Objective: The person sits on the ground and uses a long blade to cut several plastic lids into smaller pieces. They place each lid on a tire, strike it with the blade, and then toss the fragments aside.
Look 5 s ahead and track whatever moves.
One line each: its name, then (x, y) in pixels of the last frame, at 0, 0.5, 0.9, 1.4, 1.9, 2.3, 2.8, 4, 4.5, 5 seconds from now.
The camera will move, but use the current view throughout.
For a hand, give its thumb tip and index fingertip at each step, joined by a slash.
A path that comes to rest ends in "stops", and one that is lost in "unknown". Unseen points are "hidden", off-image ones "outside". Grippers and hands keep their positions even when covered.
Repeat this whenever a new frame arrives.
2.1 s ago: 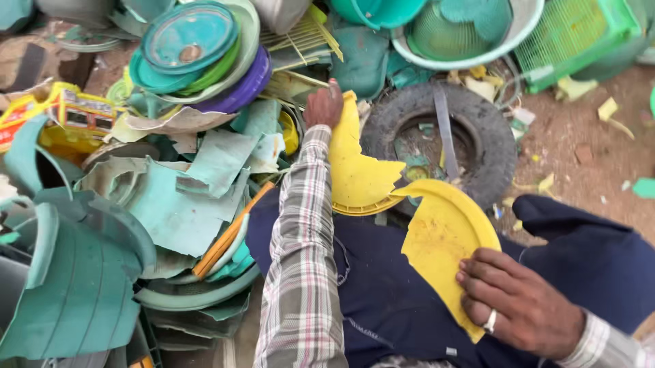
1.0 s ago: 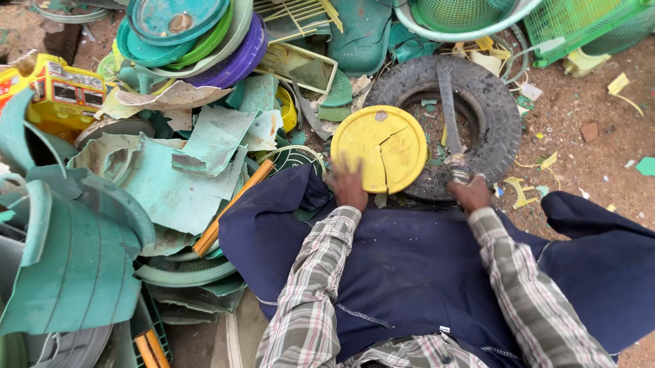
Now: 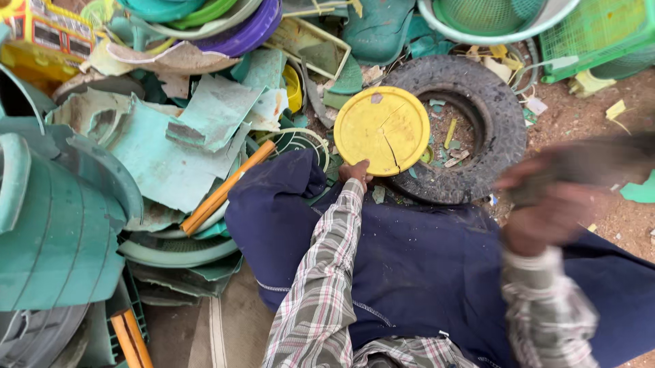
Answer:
long machete blade: (583, 166) (447, 138) (467, 115) (416, 144) (471, 112) (428, 161) (413, 137) (432, 200) (474, 176) (449, 125)
yellow plastic lid: (382, 131) (382, 131) (382, 134) (374, 129) (371, 119) (385, 104) (393, 102) (419, 133) (368, 101) (410, 122)
left hand: (368, 158)/(362, 160) (369, 151)/(363, 148) (363, 158)/(365, 163) (367, 149)/(371, 158) (356, 135)/(364, 138) (360, 125)/(365, 122) (370, 125)/(360, 110) (356, 146)/(362, 136) (332, 107)/(329, 101) (325, 89)/(331, 78)
right hand: (569, 202)/(555, 179) (454, 201)/(451, 226) (454, 197)/(454, 203) (419, 184)/(431, 190) (468, 195)/(466, 209) (435, 212)/(441, 221) (425, 210)/(436, 220) (442, 247)/(429, 263) (479, 250)/(458, 255) (455, 131)/(448, 117)

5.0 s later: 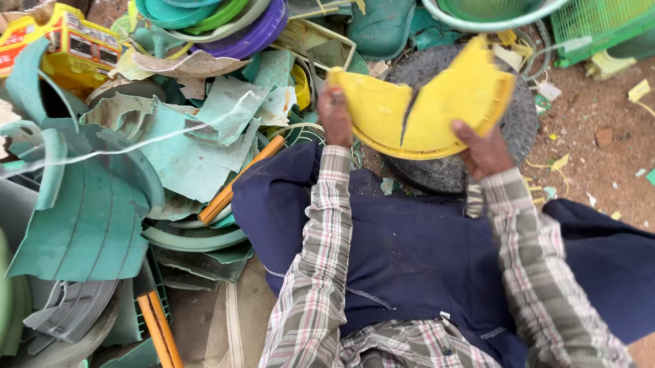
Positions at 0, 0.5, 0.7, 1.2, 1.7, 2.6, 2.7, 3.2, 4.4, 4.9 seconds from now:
long machete blade: (474, 194) (474, 194) (474, 194) (474, 194) (422, 110) (435, 110) (437, 109) (425, 106) (478, 81) (411, 99)
yellow plastic lid: (420, 114) (402, 159) (409, 172) (422, 136) (16, 92) hidden hidden hidden hidden hidden
teal lid with round spout: (189, 3) (189, 3) (189, 3) hidden hidden outside outside outside (371, 110) (374, 113)
left hand: (331, 85)/(337, 74) (338, 110)/(337, 107) (321, 102)/(312, 103) (408, 117)/(405, 107) (113, 87)/(103, 71) outside outside outside (374, 146)/(391, 138) (354, 126)/(339, 125)
right hand: (467, 121)/(461, 107) (443, 188)/(436, 179) (461, 205)/(453, 190) (426, 147)/(430, 133) (439, 135)/(441, 131) (423, 174)/(449, 175) (424, 175)/(449, 176) (420, 171)/(437, 178) (447, 177)/(451, 177) (417, 185)/(421, 186)

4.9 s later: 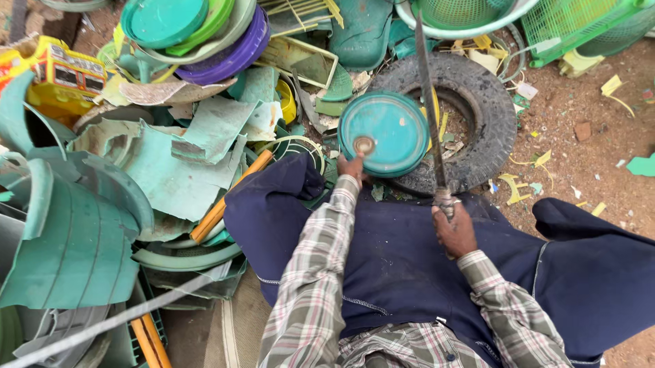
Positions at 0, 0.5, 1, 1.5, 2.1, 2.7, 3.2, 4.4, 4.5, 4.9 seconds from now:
long machete blade: (432, 123) (386, 123) (387, 142) (374, 125) (484, 145) (484, 145) (484, 145) (439, 127) (415, 132) (448, 155)
teal lid with round spout: (384, 134) (384, 133) (384, 126) (379, 125) (408, 118) (404, 164) (405, 185) (377, 131) stops
left hand: (360, 146)/(344, 145) (360, 150)/(348, 151) (356, 139)/(338, 144) (359, 137)/(338, 142) (360, 123)/(351, 107) (436, 87)/(417, 109) (333, 63)/(327, 61) (370, 168)/(377, 154) stops
right hand: (436, 208)/(440, 209) (428, 192)/(432, 204) (427, 166)/(431, 170) (412, 177)/(432, 186) (445, 114)/(475, 86) (424, 146)/(437, 139) (521, 306)/(522, 292) (444, 182)/(452, 185) (436, 189)/(442, 189) (434, 161)/(438, 161)

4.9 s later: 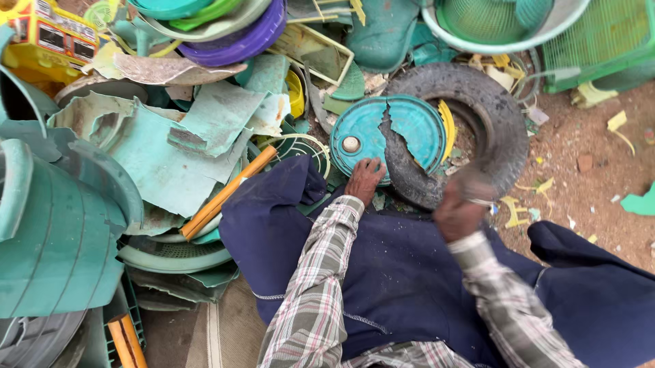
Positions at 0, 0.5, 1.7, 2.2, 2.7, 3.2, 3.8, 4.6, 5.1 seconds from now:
long machete blade: (473, 184) (463, 131) (435, 196) (476, 211) (434, 178) (419, 153) (503, 183) stops
teal lid with round spout: (385, 138) (385, 93) (420, 123) (357, 90) (375, 102) (374, 101) (427, 109) (423, 143) (496, 145)
left hand: (372, 177)/(384, 164) (367, 127)/(365, 116) (379, 118)/(375, 110) (330, 93)/(307, 95) (340, 104)/(331, 113) (342, 102)/(328, 107) (377, 57)/(363, 55) (390, 79)/(385, 91) (427, 105)/(419, 99)
right hand: (447, 182)/(451, 182) (448, 221)/(456, 216) (438, 238)/(435, 256) (500, 295)/(504, 296) (453, 231)/(459, 231) (446, 226)/(453, 237) (485, 126)/(494, 119) (461, 194)/(465, 191) (571, 185)/(573, 177)

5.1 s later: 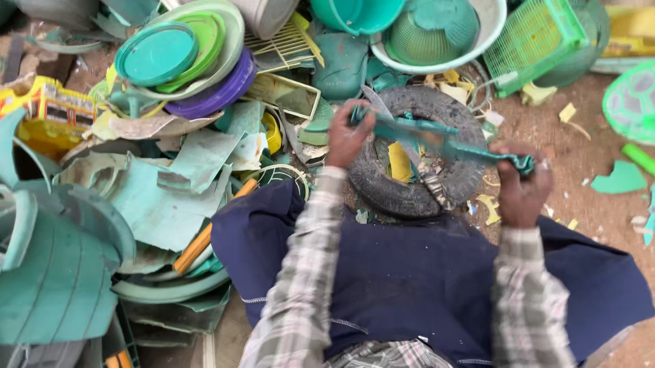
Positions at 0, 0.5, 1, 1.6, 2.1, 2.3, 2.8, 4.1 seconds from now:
long machete blade: (407, 148) (393, 137) (389, 139) (367, 166) (440, 126) (394, 175) (429, 145) (416, 154)
teal lid with round spout: (435, 141) (362, 166) (363, 166) (356, 157) (359, 151) (358, 150) (354, 146) (176, 107)
left hand: (372, 118)/(368, 115) (331, 201)/(338, 180) (337, 173)/(319, 175) (338, 168)/(319, 169) (333, 163)/(329, 169) (332, 163)/(325, 170) (328, 157)/(334, 156) (233, 154)/(224, 136)
right hand: (499, 162)/(503, 156) (424, 194)/(437, 171) (409, 206)/(417, 209) (406, 210)/(411, 224) (497, 181)/(476, 162) (414, 197)/(419, 198) (444, 199)/(438, 219) (411, 202)/(415, 208)

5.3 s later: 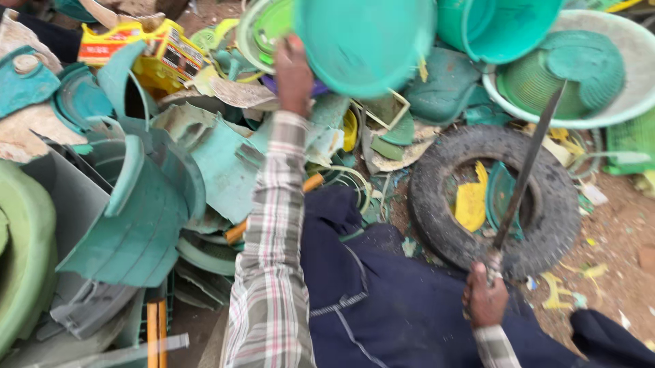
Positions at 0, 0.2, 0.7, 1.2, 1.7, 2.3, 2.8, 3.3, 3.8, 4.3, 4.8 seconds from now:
long machete blade: (522, 184) (558, 172) (540, 256) (513, 245) outside outside (643, 157) (553, 172) (481, 215) (515, 148) (515, 148)
plain turquoise round lid: (363, 36) (429, 141) (438, 194) (439, 194) (441, 190) (442, 183) (440, 180) (439, 183) (438, 179) (475, 186) (489, 218)
left hand: (299, 43)/(305, 39) (367, 130)/(367, 129) (407, 190)/(400, 190) (414, 187)/(402, 187) (413, 185)/(397, 185) (414, 180)/(403, 183) (419, 182)/(387, 181) (418, 181)/(375, 182) (416, 177)/(391, 175) (428, 173)/(423, 155) (521, 160)/(496, 169)
right hand: (480, 264)/(472, 268) (485, 271)/(482, 269) (525, 294)/(521, 291) (507, 275)/(505, 295) (645, 282)/(626, 267) (625, 230)/(599, 225) (571, 198)/(574, 191) (520, 208)/(529, 191) (475, 239)/(492, 244) (507, 209)/(550, 171) (489, 205)/(522, 201)

